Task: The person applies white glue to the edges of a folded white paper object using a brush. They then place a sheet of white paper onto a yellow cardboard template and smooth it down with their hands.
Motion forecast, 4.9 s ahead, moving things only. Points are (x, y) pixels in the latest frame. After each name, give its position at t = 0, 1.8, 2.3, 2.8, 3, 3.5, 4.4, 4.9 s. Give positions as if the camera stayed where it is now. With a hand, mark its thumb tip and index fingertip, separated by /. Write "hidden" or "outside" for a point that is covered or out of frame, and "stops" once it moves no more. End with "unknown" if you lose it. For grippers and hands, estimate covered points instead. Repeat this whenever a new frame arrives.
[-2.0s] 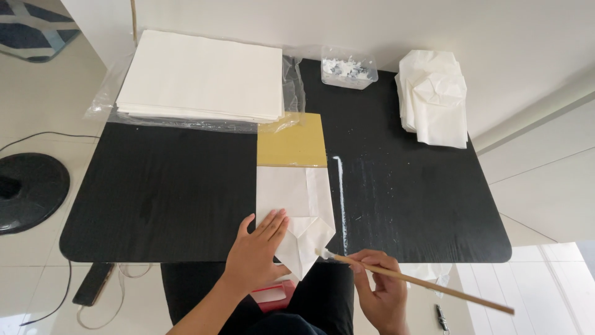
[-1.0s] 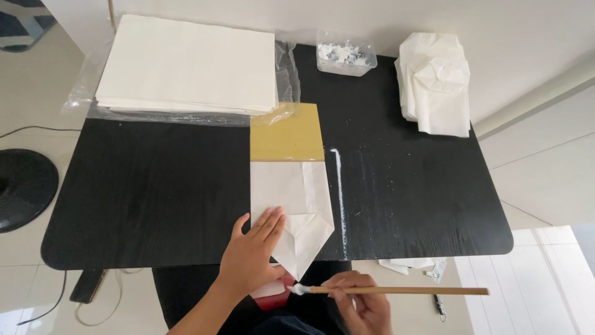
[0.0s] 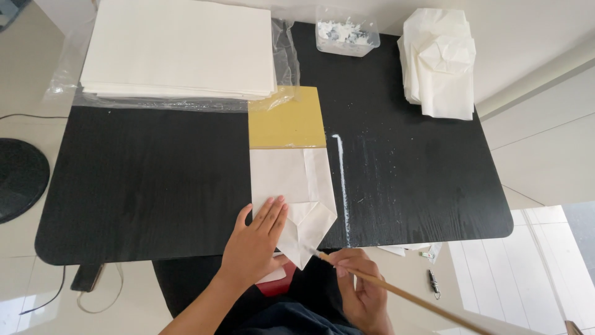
wooden-handled glue brush: (402, 293) (398, 28) (372, 50) stops
folded white paper bag: (292, 199) hidden hidden (284, 197) (280, 214) (278, 236) (253, 269) (312, 214)
yellow cardboard template: (287, 134) (287, 134) (287, 134) (287, 134) (284, 155) (286, 178) (280, 214) (384, 221)
right hand: (342, 268)/(340, 265) (366, 23)/(372, 22) (344, 42)/(366, 33) (346, 85)/(368, 74) (300, 125)/(315, 105) (321, 138)/(330, 138) (303, 174)/(324, 164) (454, 224)/(451, 240)

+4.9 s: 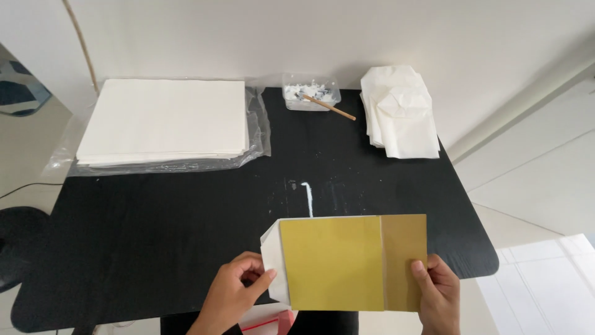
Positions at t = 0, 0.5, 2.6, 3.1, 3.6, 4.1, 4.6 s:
folded white paper bag: (276, 262) (234, 237) (396, 115) (399, 116) (404, 113) stops
yellow cardboard template: (349, 263) (389, 253) hidden hidden (260, 233) (253, 251) (259, 240)
left hand: (274, 274)/(270, 278) (181, 254)/(181, 257) unknown
right hand: (415, 262)/(416, 278) (452, 250)/(453, 266) (382, 105)/(409, 97) (395, 101)/(412, 92) (343, 196)/(360, 163) (271, 270)/(300, 242) (301, 264)/(307, 232)

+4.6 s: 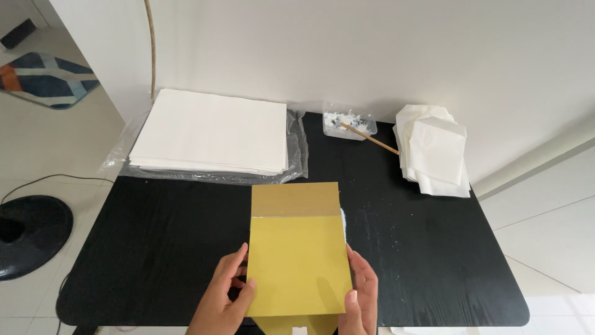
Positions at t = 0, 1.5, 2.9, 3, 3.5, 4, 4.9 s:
yellow cardboard template: (297, 258) (294, 260) (292, 222) (291, 224) (292, 221) stops
white paper sheet: (215, 130) (215, 130) (215, 130) (215, 130) (215, 130) (210, 136) (199, 208)
left hand: (252, 280)/(245, 244) (273, 323)/(261, 280) (270, 266)/(260, 228) (270, 270)/(259, 230) (262, 232)/(255, 203) (250, 171)/(253, 151) (203, 270)/(180, 269)
right hand: (352, 288)/(351, 257) (276, 255)/(295, 221) (288, 297)/(292, 264) (288, 297)/(292, 265) (289, 292)/(294, 263) (288, 292)/(295, 262) (303, 280)/(300, 262)

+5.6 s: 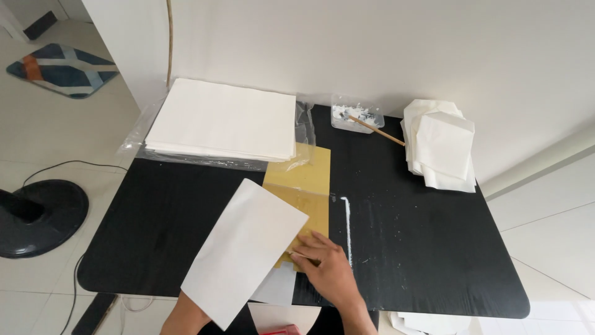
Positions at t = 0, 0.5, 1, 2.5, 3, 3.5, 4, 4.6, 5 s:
yellow cardboard template: (303, 207) (292, 219) (293, 216) stops
white paper sheet: (244, 253) (235, 247) (228, 236) (251, 243) stops
left hand: outside/(249, 317) (259, 262)/(223, 223) (234, 236)/(196, 234) (270, 288)/(245, 230) (277, 286)/(248, 230) stops
right hand: (294, 258)/(293, 245) (300, 264)/(305, 270) (305, 266)/(312, 271) (313, 264)/(320, 265) (313, 263)/(319, 265) (314, 265)/(320, 266) (311, 263)/(317, 262) (311, 264)/(313, 264) (314, 267)/(315, 270)

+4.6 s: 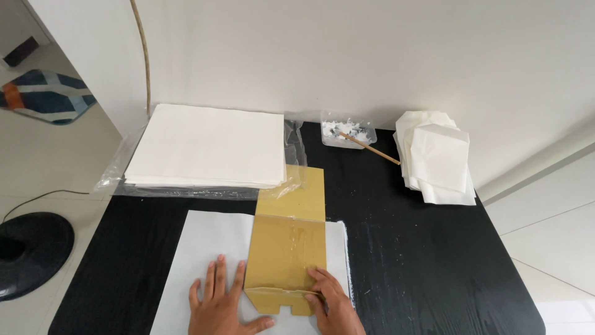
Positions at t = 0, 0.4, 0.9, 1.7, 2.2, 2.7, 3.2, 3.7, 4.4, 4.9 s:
yellow cardboard template: (288, 237) (277, 237) (273, 265) (283, 301) (277, 313) (269, 317) (273, 319) (274, 294) (272, 301) (272, 303)
left hand: (275, 320)/(240, 262) (276, 320)/(240, 264) (274, 319)/(239, 265) (276, 320)/(241, 264) (277, 320)/(241, 266) (276, 321)/(242, 265) (276, 319)/(242, 265) outside/(195, 280) (207, 320)/(169, 269) (236, 304)/(218, 267)
right hand: (308, 295)/(309, 294) (310, 299)/(312, 303) (311, 301)/(303, 276) (310, 304)/(310, 301) (298, 311)/(309, 304) (300, 311)/(310, 305) (298, 313)/(307, 304) (297, 318)/(306, 301) (296, 318)/(304, 301) (301, 316)/(304, 288)

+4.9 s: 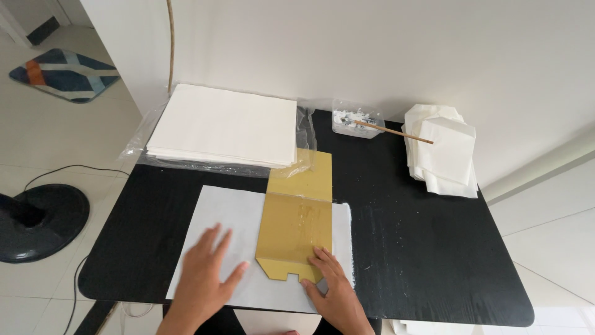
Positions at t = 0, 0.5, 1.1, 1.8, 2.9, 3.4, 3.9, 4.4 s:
yellow cardboard template: (297, 215) (298, 215) (298, 215) (300, 186) stops
white paper sheet: (255, 248) (255, 248) (255, 248) (255, 251) (296, 253) stops
left hand: (245, 266)/(231, 231) (275, 280)/(272, 246) (274, 281)/(271, 247) (224, 309)/(208, 244) (294, 227)/(273, 204) (304, 231)/(280, 205) (287, 251)/(278, 228) (291, 256)/(278, 228)
right hand: (304, 282)/(308, 259) (303, 282)/(311, 259) (302, 283)/(310, 257) (300, 281)/(309, 258) (328, 266)/(319, 250) (315, 264)/(332, 247) (323, 257)/(328, 246) (321, 260)/(323, 246)

